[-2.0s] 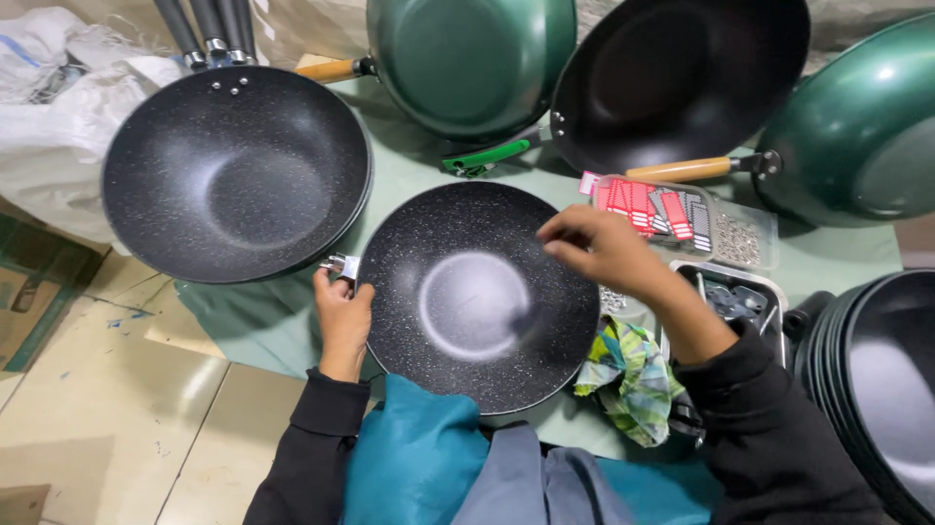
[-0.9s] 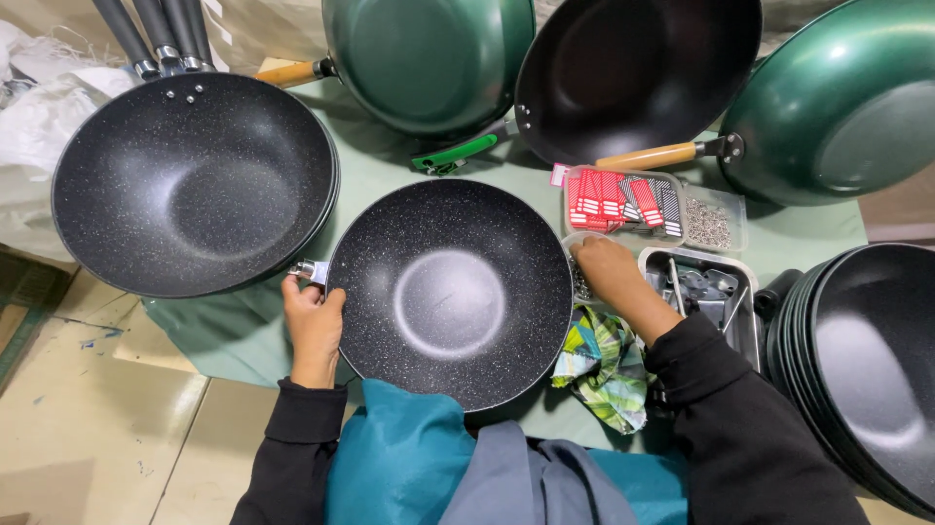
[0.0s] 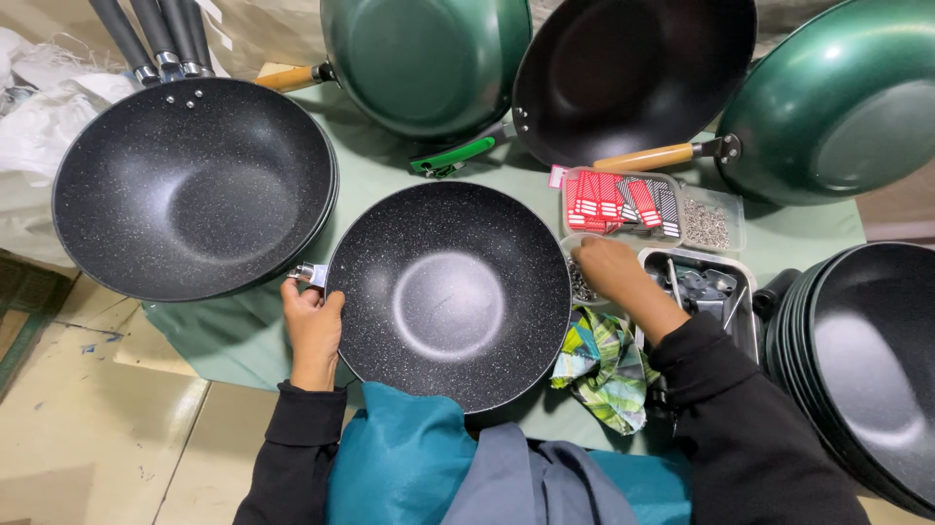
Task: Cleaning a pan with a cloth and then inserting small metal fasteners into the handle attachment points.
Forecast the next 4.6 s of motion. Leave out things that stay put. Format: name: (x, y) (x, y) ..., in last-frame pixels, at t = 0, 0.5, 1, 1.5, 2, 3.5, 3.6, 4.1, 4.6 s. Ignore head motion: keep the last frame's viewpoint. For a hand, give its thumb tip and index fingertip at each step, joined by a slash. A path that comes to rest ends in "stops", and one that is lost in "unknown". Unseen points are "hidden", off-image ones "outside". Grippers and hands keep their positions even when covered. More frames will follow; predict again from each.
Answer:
left hand: (343, 299)/(313, 275) (341, 298)/(312, 276) (342, 296)/(309, 274) (342, 296)/(311, 272) (341, 296)/(308, 273) (348, 294)/(312, 272) (350, 294)/(314, 271) (350, 290)/(334, 267) (355, 293)/(340, 265)
right hand: (586, 262)/(581, 263) (569, 256)/(568, 248) (569, 261)/(569, 261) (572, 262)/(571, 263) (577, 260)/(576, 263) (569, 265)/(569, 261) (572, 265)/(570, 263) (583, 264)/(578, 259) (585, 228)/(587, 221)

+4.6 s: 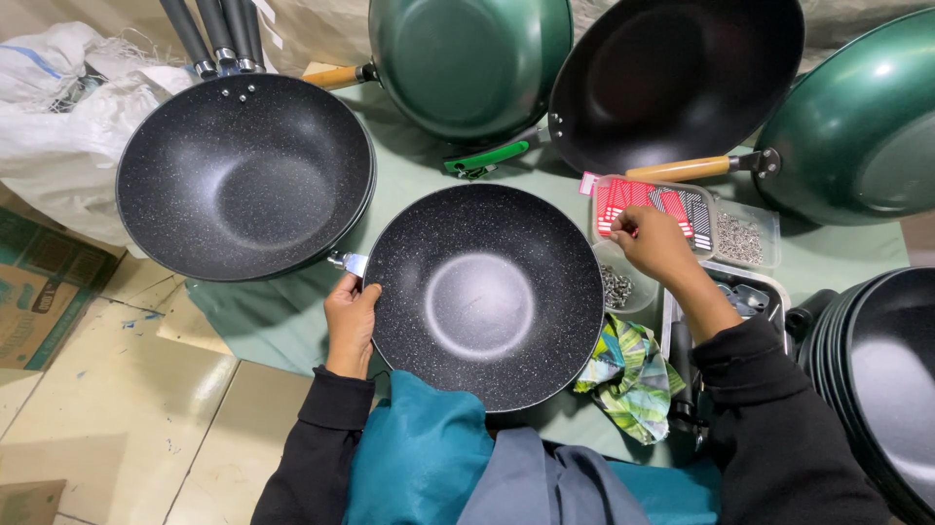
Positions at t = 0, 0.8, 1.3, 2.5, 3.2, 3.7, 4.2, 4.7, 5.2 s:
small silver screw: (609, 236) (607, 204) (544, 205) (378, 275) (379, 272) (380, 272) (385, 265) (396, 250) (391, 263)
right hand: (615, 235)/(616, 229) (607, 205)/(608, 200) (544, 208)/(547, 201) (379, 274)/(379, 269) (383, 273)/(383, 270) (383, 272)/(383, 275) (387, 260)/(391, 268) (399, 253)/(396, 247) (394, 264)/(394, 256)

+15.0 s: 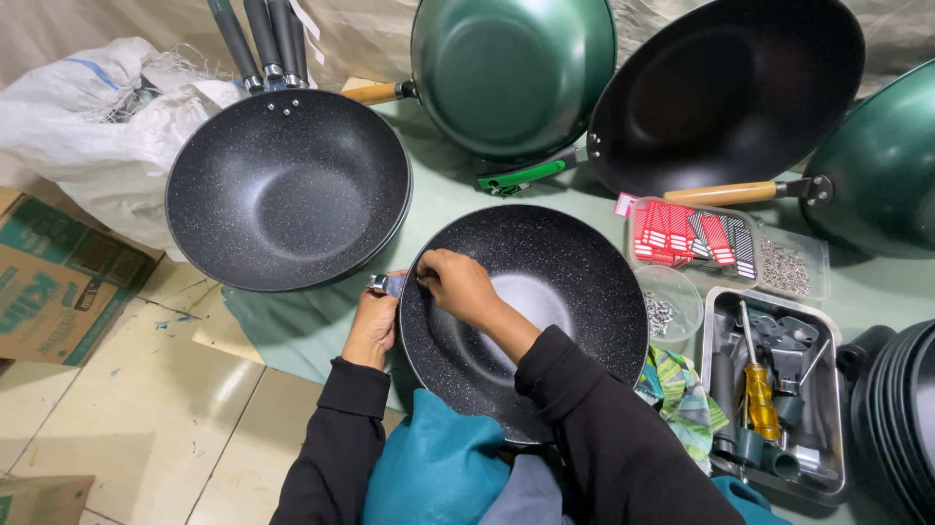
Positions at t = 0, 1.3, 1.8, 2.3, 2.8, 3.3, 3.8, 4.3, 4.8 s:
right hand: (425, 281)/(423, 275) (423, 280)/(426, 276) (423, 279)/(425, 276) (424, 282)/(425, 276) (424, 282)/(424, 276) (425, 280)/(427, 275) (424, 279)/(430, 279) (422, 279)/(426, 275) (411, 297)/(418, 277)

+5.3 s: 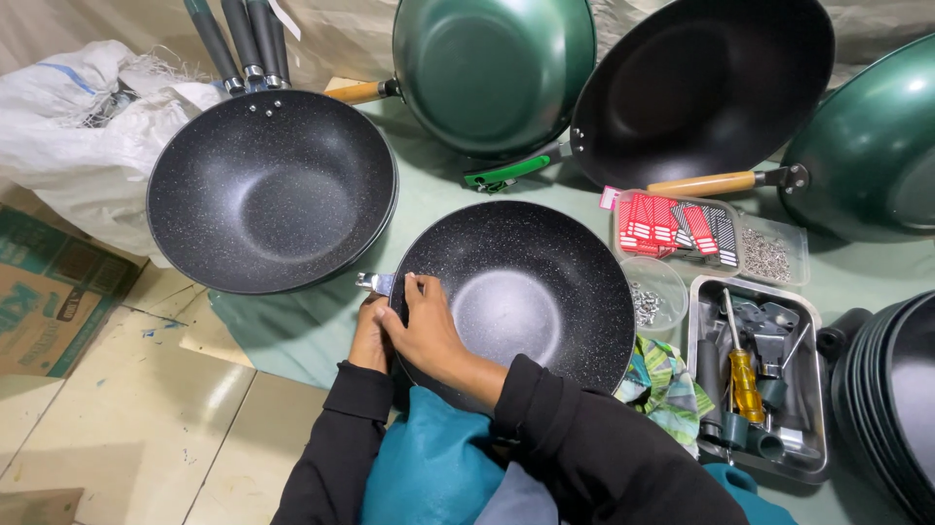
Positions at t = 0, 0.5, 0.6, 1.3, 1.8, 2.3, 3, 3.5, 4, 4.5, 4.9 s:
black speckled wok with green underside and metal handle bracket: (511, 309) (510, 309) (512, 309) (504, 306) (494, 281) (547, 255) (559, 273) (563, 281) stops
left hand: (402, 307)/(403, 303) (410, 296)/(409, 294) (411, 294)/(410, 292) (397, 282)/(390, 275) (428, 250)/(412, 219) (612, 171)/(609, 167) (647, 201)/(640, 201) (652, 206)/(645, 209) stops
right hand: (381, 309)/(410, 275) (368, 337)/(410, 277) (373, 339)/(410, 278) (393, 351)/(404, 279) (424, 310)/(419, 231) (617, 248)/(615, 205) (669, 224)/(657, 227) (658, 231)/(655, 227) (654, 239)/(653, 243) (652, 244)/(650, 248) (654, 240)/(655, 251)

